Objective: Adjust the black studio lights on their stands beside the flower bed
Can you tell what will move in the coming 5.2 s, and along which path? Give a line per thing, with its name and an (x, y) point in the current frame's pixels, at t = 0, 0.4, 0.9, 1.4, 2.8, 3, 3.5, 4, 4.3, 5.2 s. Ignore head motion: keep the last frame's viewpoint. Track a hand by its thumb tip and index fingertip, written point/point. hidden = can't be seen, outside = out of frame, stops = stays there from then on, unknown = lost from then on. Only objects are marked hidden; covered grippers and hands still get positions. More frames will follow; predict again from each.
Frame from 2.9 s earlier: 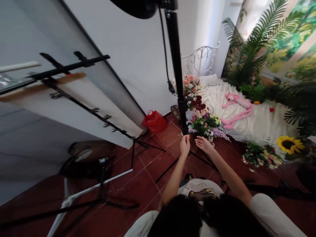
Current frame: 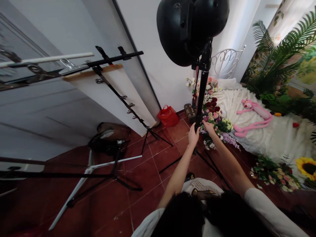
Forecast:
black dome reflector studio lamp: (191, 26) (193, 42) (193, 42) (193, 42) (193, 42) (193, 42) (193, 42) (193, 42) (193, 42) (190, 27)
left hand: (199, 128)/(196, 123) (209, 140)/(207, 137) (264, 185)/(264, 183) (293, 224)/(287, 215) (289, 220)/(292, 214) (290, 221)/(290, 213) (283, 214)/(286, 211) (230, 157)/(230, 159) (207, 143)/(209, 145) (200, 128)/(196, 123)
right hand: (202, 120)/(204, 126) (220, 149)/(219, 151) (258, 201)/(257, 198) (282, 223)/(281, 225) (307, 235)/outside (286, 230)/(289, 230) (271, 220)/(277, 218) (245, 171)/(247, 170) (222, 149)/(224, 147) (202, 124)/(202, 123)

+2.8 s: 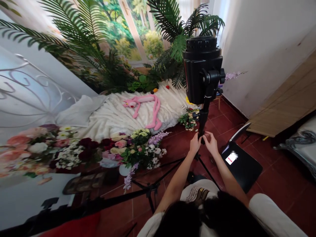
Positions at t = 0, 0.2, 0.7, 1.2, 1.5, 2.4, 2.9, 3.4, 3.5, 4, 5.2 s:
left hand: (202, 137)/(200, 133) (202, 137)/(200, 133) (199, 139)/(199, 135) (158, 159)/(161, 157) (129, 187)/(135, 181) (87, 207)/(73, 213) (87, 208)/(72, 213) (89, 206)/(76, 211) (87, 203)/(78, 210) (78, 202)/(87, 206) (117, 200)/(117, 201)
right hand: (204, 136)/(206, 132) (206, 141)/(206, 140) (202, 145)/(201, 142) (172, 150)/(172, 148) (145, 166)/(144, 164) (86, 198)/(84, 196) (91, 203)/(80, 205) (44, 231)/(44, 224) outside/(15, 234) (44, 209)/(43, 212) (132, 176)/(136, 173)

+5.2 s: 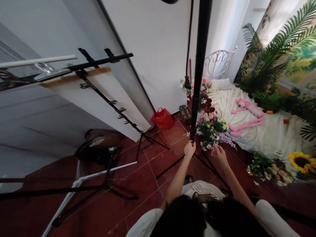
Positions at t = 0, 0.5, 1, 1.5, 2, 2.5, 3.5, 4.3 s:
left hand: (195, 142)/(193, 142) (232, 168)/(231, 168) (299, 226)/(294, 219) (298, 220)/(287, 217) (294, 221)/(292, 219) (297, 222)/(291, 219) (269, 193)/(268, 190) (196, 136)/(193, 137)
right hand: (215, 146)/(214, 147) (247, 183)/(244, 182) (281, 225)/(278, 221) (285, 224)/(287, 227) outside (297, 220)/(311, 225) (262, 202)/(266, 204) (205, 131)/(204, 132)

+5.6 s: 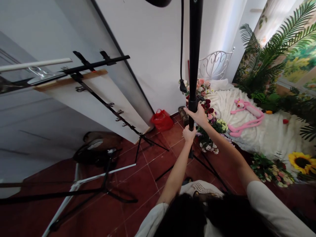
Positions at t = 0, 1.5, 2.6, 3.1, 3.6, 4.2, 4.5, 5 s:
black dome reflector studio lamp: (159, 3) (171, 37) hidden hidden hidden hidden hidden hidden
left hand: (194, 126)/(192, 127) (193, 137)/(190, 135) (292, 227)/(286, 220) (284, 222)/(282, 219) (290, 227)/(289, 218) (292, 226)/(285, 216) (294, 228)/(285, 217) (276, 207)/(273, 203)
right hand: (184, 110)/(189, 101) (202, 139)/(202, 140) (284, 229)/(278, 226) (289, 222)/(294, 222) outside outside/(300, 236) (283, 230)/(279, 233) (261, 210)/(266, 216)

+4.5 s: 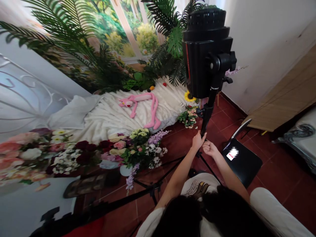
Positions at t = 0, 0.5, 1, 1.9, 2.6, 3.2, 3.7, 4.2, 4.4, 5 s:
left hand: (206, 134)/(203, 133) (197, 138)/(196, 136) (144, 167)/(146, 165) (88, 211)/(80, 217) (81, 216)/(72, 222) (78, 213)/(71, 227) (79, 218)/(78, 222) (141, 181)/(146, 181) (153, 163)/(156, 164) (204, 136)/(202, 131)
right hand: (206, 141)/(208, 143) (198, 146)/(201, 145) (158, 161)/(159, 159) (87, 201)/(83, 202) outside (82, 205)/(83, 203) (82, 202)/(92, 194) (156, 165)/(158, 164) (171, 155)/(172, 155) (208, 140)/(205, 143)

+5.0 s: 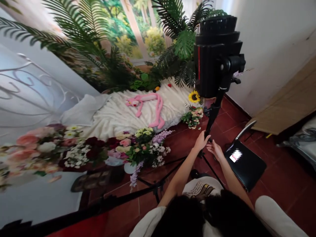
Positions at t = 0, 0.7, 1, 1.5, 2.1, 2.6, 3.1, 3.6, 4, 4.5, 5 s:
black cylindrical LED studio light: (217, 57) (212, 63) (207, 90) (210, 101) (212, 101) (212, 101) hidden hidden hidden hidden hidden
left hand: (209, 136)/(207, 131) (210, 135)/(207, 131) (208, 137)/(207, 132) (208, 136)/(206, 137) (203, 137)/(203, 135) (141, 170)/(143, 167) (100, 211)/(88, 217) (94, 206)/(85, 212) stops
right hand: (213, 141)/(209, 143) (208, 118)/(216, 106) (205, 126)/(210, 119) (210, 138)/(212, 134) (207, 146)/(207, 144) (159, 154)/(158, 156) unknown

